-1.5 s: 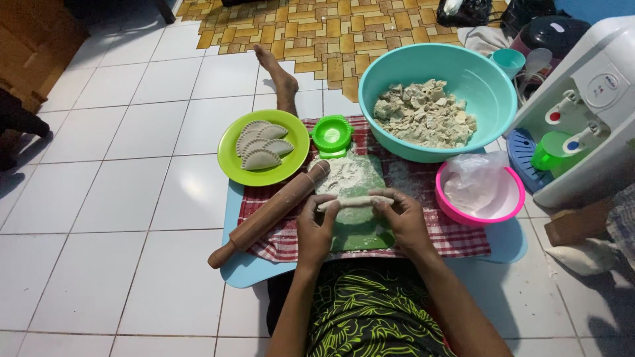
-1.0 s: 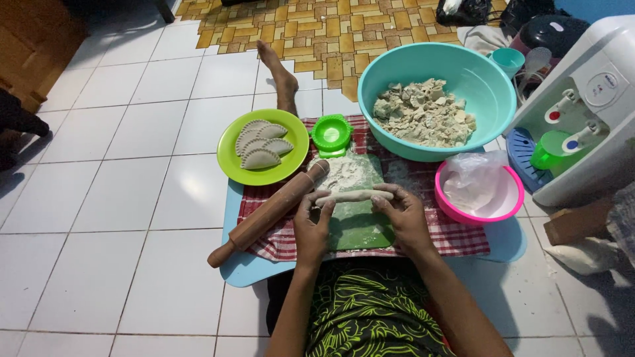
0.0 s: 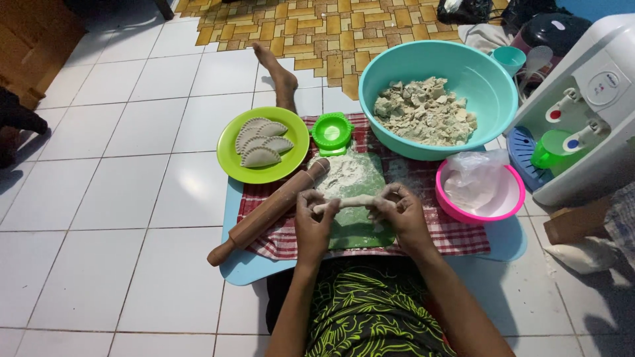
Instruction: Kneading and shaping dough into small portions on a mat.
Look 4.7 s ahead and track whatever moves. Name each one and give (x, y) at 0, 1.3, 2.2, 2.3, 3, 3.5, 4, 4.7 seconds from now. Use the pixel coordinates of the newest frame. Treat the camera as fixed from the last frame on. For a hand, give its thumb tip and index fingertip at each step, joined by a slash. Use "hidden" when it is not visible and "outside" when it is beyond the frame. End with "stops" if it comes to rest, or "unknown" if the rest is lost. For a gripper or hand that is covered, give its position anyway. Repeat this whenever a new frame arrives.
piece of pale dough: (355, 201) (356, 196) (352, 193) (352, 195) (362, 200) (358, 206) (369, 199) (372, 199)
left hand: (339, 200)/(321, 197) (339, 203)/(332, 193) (316, 195)/(307, 189) (314, 195)/(307, 189) (361, 200)/(356, 191) (365, 208)/(358, 176) (378, 217)/(369, 188) (361, 209)/(365, 193)
right hand: (376, 199)/(380, 196) (378, 198)/(377, 185) (391, 193)/(393, 182) (392, 193)/(393, 184) (369, 204)/(366, 188) (364, 207)/(360, 194) (384, 194)/(381, 181) (393, 192)/(393, 180)

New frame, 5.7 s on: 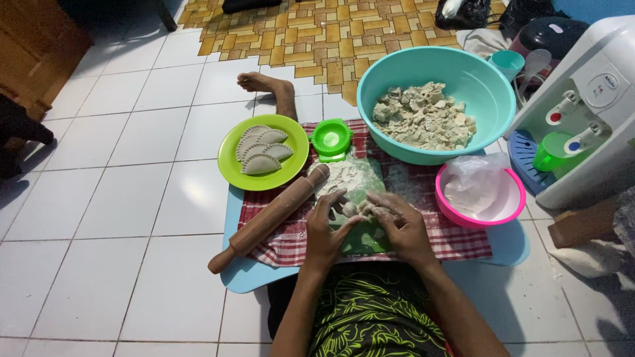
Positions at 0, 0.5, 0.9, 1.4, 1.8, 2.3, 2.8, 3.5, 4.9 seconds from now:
left hand: (365, 216)/(344, 189) (371, 221)/(353, 209) (368, 226)/(358, 194) (367, 223)/(364, 192) (367, 223)/(368, 206) (364, 218)/(365, 205) (361, 216)/(361, 197) (365, 222)/(359, 202) (358, 216)/(357, 205)
right hand: (373, 210)/(367, 200) (370, 214)/(363, 214) (369, 210)/(366, 198) (370, 220)/(369, 202) (371, 216)/(369, 204) (374, 210)/(370, 202) (372, 214)/(376, 187) (373, 211)/(368, 197) (367, 222)/(364, 202)

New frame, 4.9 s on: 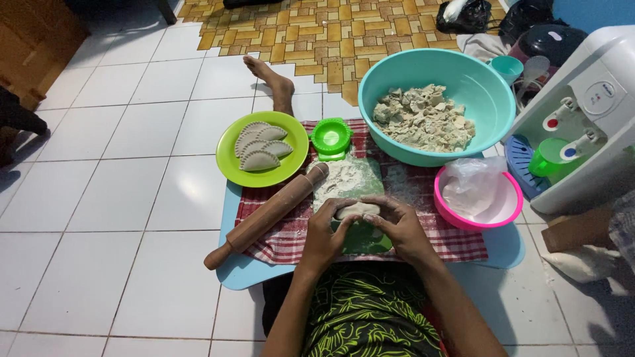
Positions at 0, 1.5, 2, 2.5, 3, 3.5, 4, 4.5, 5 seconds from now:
piece of pale dough: (358, 210) (358, 201) (358, 211) (362, 215) (357, 199) (360, 214) (359, 214) (366, 219) (369, 220)
left hand: (357, 216)/(356, 204) (347, 205)/(350, 191) (341, 203)/(346, 210) (336, 203)/(337, 221) (340, 205)/(333, 189) (352, 212)/(346, 195) (366, 222)/(353, 197) (373, 227)/(356, 194) (375, 237)/(368, 211)
right hand: (366, 222)/(363, 202) (369, 209)/(369, 193) (376, 205)/(370, 209) (391, 198)/(386, 218) (381, 209)/(385, 192) (375, 213)/(375, 199) (371, 218)/(363, 207) (373, 214)/(368, 201) (379, 215)/(377, 202)

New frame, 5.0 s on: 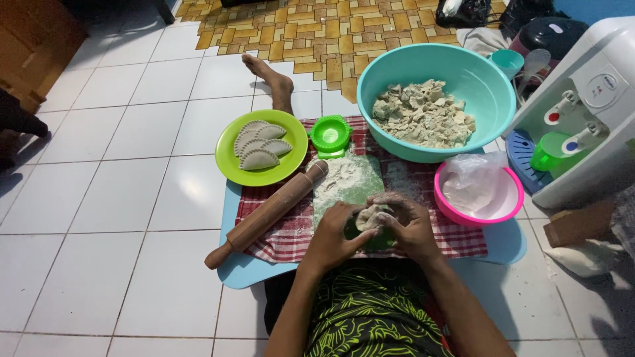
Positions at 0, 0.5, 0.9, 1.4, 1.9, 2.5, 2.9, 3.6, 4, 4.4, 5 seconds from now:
piece of pale dough: (369, 216) (364, 207) (359, 210) (355, 204) hidden hidden hidden hidden hidden hidden hidden
left hand: (375, 233)/(368, 208) (372, 222)/(362, 206) (356, 213)/(354, 216) (346, 234)/(345, 205) (353, 221)/(346, 193) (370, 236)/(348, 201) (368, 215)/(345, 187) (374, 243)/(346, 199) (369, 218)/(348, 192) (374, 231)/(349, 194) (364, 222)/(344, 189)
right hand: (379, 211)/(377, 199) (374, 209)/(368, 193) (378, 206)/(371, 208) (368, 227)/(365, 200) (356, 226)/(352, 194) (341, 233)/(346, 203) (342, 218)/(344, 191) (345, 241)/(352, 198) (352, 222)/(351, 189) (353, 238)/(355, 196) (348, 225)/(351, 194)

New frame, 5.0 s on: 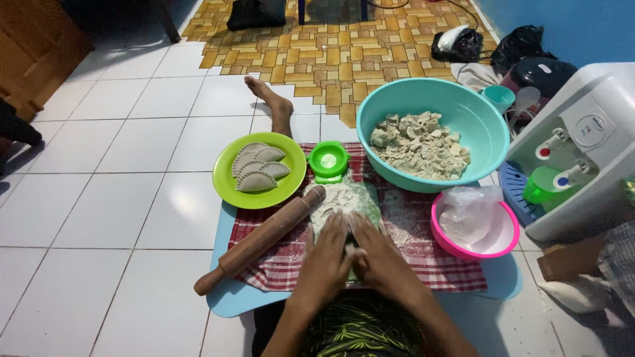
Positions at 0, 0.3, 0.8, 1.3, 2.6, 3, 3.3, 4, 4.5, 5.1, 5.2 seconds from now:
piece of pale dough: hidden (345, 226) (350, 237) (351, 239) (345, 246) (348, 237) (351, 245) (349, 246) (341, 242) (348, 239) (347, 242)
left hand: (361, 249)/(342, 214) (347, 240)/(339, 222) (337, 238)/(341, 230) (348, 244)/(345, 235) (349, 254)/(342, 248) (346, 249)/(337, 234) (343, 251)/(355, 237) (353, 266)/(347, 226) (348, 253)/(342, 239) (349, 252)/(333, 216) (347, 254)/(338, 231)
right hand: (346, 251)/(349, 219) (353, 234)/(351, 217) (354, 249)/(356, 230) (359, 240)/(358, 237) (360, 249)/(354, 238) (361, 242)/(358, 223) (361, 249)/(351, 240) (361, 241)/(353, 234) (349, 257)/(343, 230) (358, 251)/(357, 233) (358, 252)/(357, 237)

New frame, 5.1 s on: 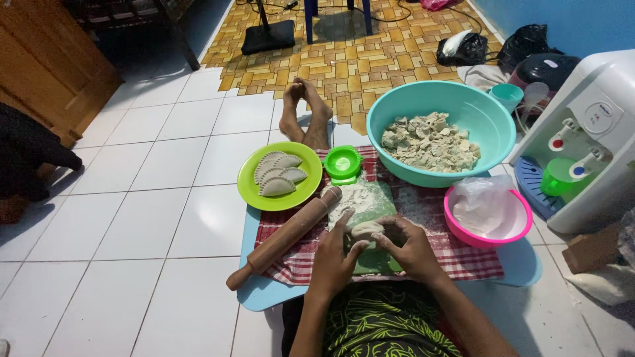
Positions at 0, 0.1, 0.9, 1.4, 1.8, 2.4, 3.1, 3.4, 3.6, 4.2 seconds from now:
piece of pale dough: (366, 231) (366, 233) (371, 236) (367, 242) (363, 238) (369, 250) (367, 241) stops
left hand: (368, 242)/(351, 210) (366, 243)/(357, 223) (371, 250)/(364, 228) (372, 253)/(367, 235) (360, 239)/(363, 239) (361, 248)/(371, 229) (370, 251)/(369, 230) (361, 243)/(363, 235) (358, 239)/(363, 236) (366, 248)/(368, 229)
right hand: (376, 242)/(375, 226) (376, 243)/(374, 229) (373, 243)/(374, 244) (373, 236)/(371, 249) (367, 239)/(367, 237) (364, 261)/(368, 249) (377, 237)/(366, 245) (364, 262)/(365, 235) (368, 253)/(368, 240) (375, 236)/(372, 245)

